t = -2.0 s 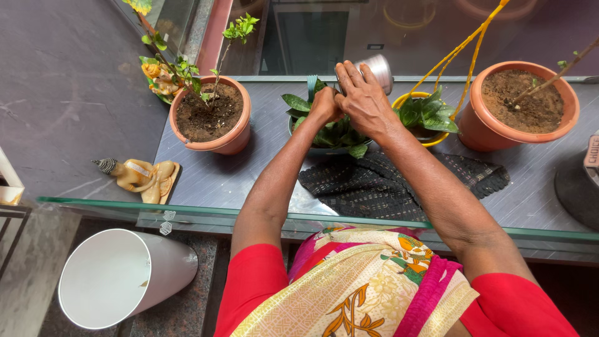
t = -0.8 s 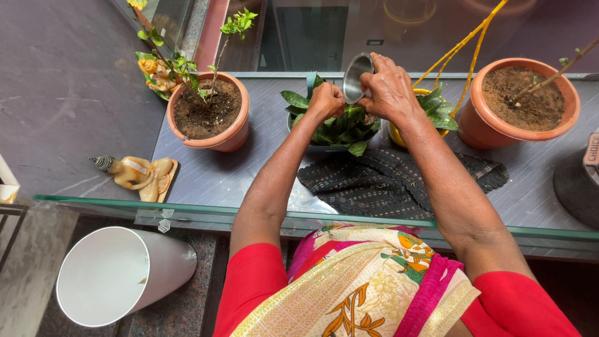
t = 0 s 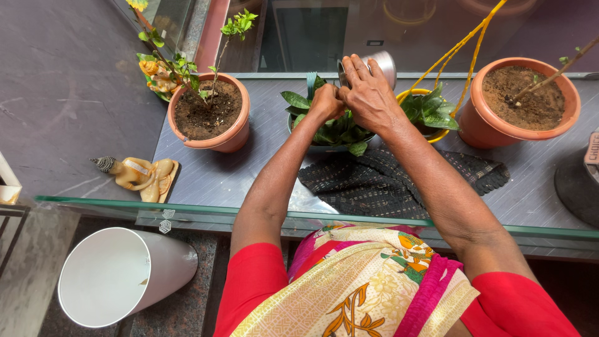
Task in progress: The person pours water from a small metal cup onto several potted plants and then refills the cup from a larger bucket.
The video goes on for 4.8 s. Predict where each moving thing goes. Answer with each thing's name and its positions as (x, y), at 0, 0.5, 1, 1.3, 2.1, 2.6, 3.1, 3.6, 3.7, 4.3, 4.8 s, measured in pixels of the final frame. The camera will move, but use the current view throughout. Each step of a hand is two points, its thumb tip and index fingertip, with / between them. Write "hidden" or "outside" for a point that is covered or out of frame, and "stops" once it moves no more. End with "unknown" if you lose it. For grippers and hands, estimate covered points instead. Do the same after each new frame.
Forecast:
right hand: (354, 99)/(349, 94) (359, 98)/(357, 87) (361, 98)/(357, 87) (349, 100)/(343, 93) (357, 100)/(359, 90) (359, 103)/(365, 87) (359, 102)/(353, 86) (351, 101)/(344, 94) (354, 99)/(347, 90) (362, 101)/(364, 87) (357, 98)/(351, 87)

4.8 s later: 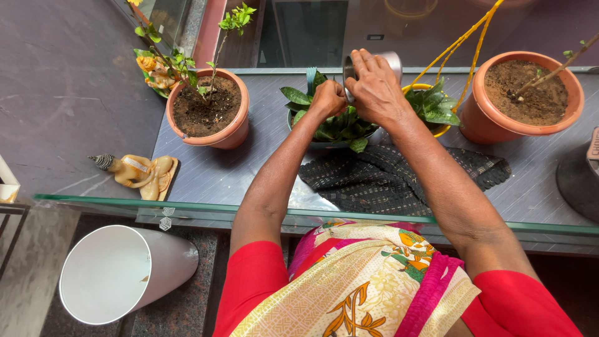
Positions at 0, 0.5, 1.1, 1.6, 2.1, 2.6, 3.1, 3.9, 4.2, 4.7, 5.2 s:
right hand: (359, 94)/(353, 83) (354, 99)/(347, 89) (363, 95)/(366, 82) (353, 95)/(347, 88) (358, 97)/(355, 82) (361, 96)/(366, 82) (348, 97)/(346, 90) (362, 96)/(369, 81) (363, 94)/(357, 81) (362, 98)/(361, 85) (357, 101)/(355, 94)

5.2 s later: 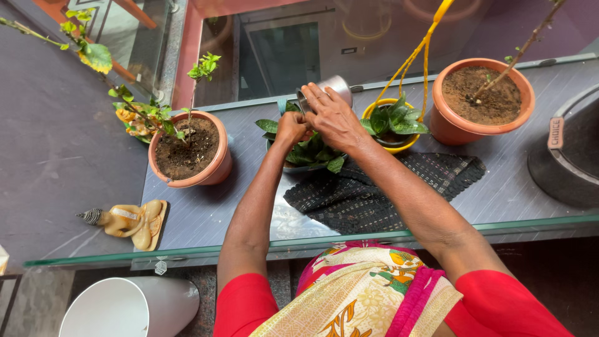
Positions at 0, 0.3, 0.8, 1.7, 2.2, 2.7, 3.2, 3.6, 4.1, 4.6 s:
small steel cup: (327, 97) (331, 98) (370, 110) outside outside outside outside outside outside outside
left hand: (311, 123)/(311, 127) (312, 125)/(313, 126) (345, 129)/(341, 134) outside/(592, 149) outside outside outside/(598, 165) outside outside outside
right hand: (319, 122)/(317, 117) (319, 124)/(314, 116) (369, 132)/(379, 118) outside outside outside (591, 187)/(596, 177) outside outside outside

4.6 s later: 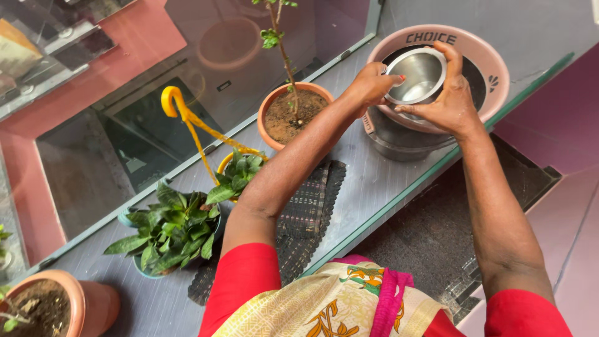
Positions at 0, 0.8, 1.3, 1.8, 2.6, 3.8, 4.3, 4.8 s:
small steel cup: (415, 77) (237, 172) (177, 202) (160, 194) (154, 197) (160, 198) (165, 198) (160, 196)
left hand: (402, 78)/(397, 79) (226, 179)/(227, 173) (168, 211)/(173, 206) (151, 209)/(152, 199) (160, 214)/(162, 205) (172, 218)/(173, 221) (175, 216)/(176, 221) (170, 216)/(173, 218)
right hand: (397, 110)/(437, 44) (243, 202)/(240, 140) (186, 234)/(163, 180) (166, 222)/(135, 176) (164, 217)/(136, 176) (169, 213)/(130, 189) (172, 216)/(132, 193) (167, 220)/(136, 181)

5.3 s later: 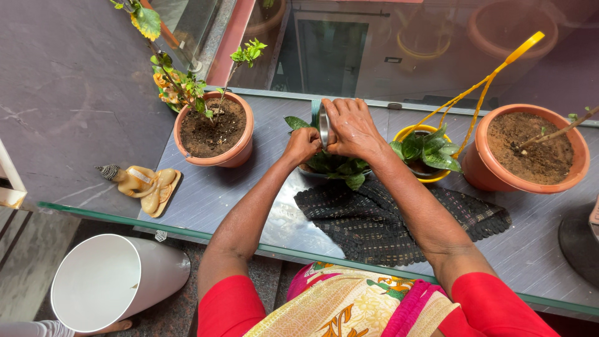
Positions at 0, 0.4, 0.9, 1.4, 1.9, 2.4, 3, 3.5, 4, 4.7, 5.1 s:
right hand: (332, 141)/(326, 98) (327, 148)/(322, 101) (329, 145)/(335, 91) (332, 144)/(341, 91) (333, 138)/(324, 98) (331, 146)/(314, 103) (333, 141)/(340, 89) (331, 143)/(331, 91) (331, 143)/(315, 101) (334, 140)/(340, 87) (334, 144)/(340, 88)

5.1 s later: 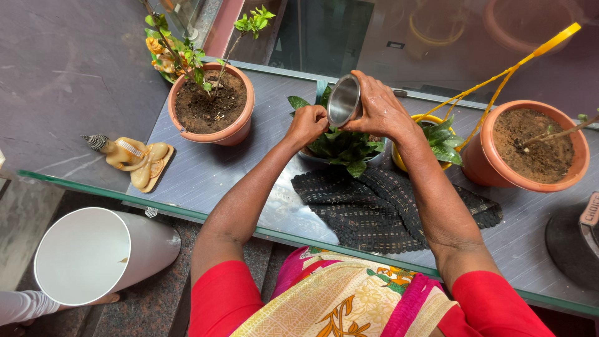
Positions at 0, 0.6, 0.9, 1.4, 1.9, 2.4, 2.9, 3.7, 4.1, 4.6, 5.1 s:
right hand: (343, 129)/(355, 70) (341, 131)/(332, 78) (341, 133)/(328, 82) (340, 129)/(346, 71) (340, 130)/(347, 72) (339, 135)/(330, 81) (340, 131)/(340, 76) (339, 136)/(335, 81) (340, 127)/(325, 85) (343, 134)/(343, 77) (342, 132)/(356, 74)

